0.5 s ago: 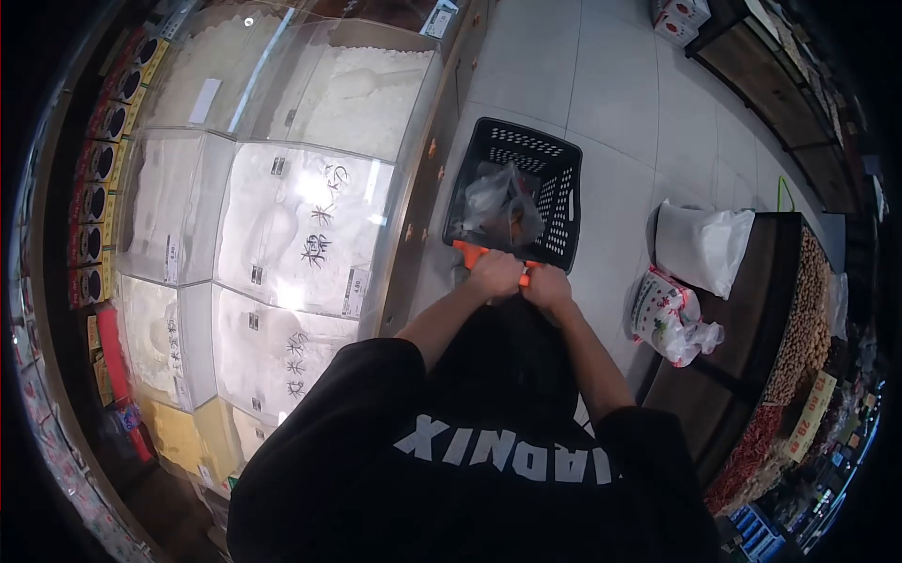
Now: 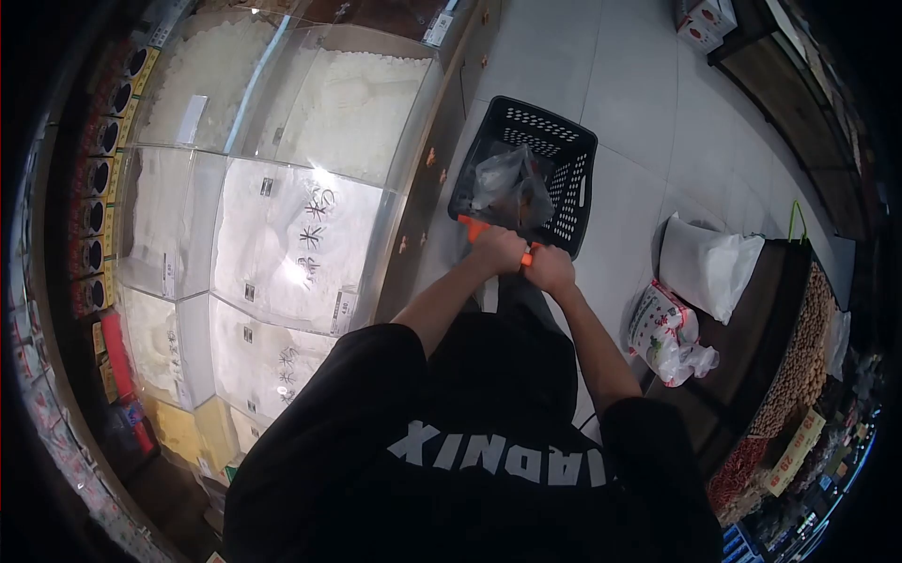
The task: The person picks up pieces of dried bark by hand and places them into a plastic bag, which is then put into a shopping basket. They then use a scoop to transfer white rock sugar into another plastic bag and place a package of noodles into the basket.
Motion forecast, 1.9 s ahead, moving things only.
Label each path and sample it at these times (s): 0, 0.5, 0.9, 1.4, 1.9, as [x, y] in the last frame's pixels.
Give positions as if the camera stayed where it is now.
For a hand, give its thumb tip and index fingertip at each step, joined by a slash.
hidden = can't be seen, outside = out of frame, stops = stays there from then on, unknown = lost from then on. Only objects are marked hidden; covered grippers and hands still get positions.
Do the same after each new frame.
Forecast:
black shopping basket with orange handle: [526, 175] [552, 145] [561, 113] [560, 62] [553, 31]
left hand: [520, 254]/[516, 251] [530, 231]/[520, 220] [537, 193]/[531, 184] [555, 128]/[552, 127] [567, 84]/[564, 86]
right hand: [530, 263]/[538, 263] [540, 230]/[549, 229] [552, 193]/[560, 193] [571, 134]/[577, 139] [580, 90]/[587, 95]

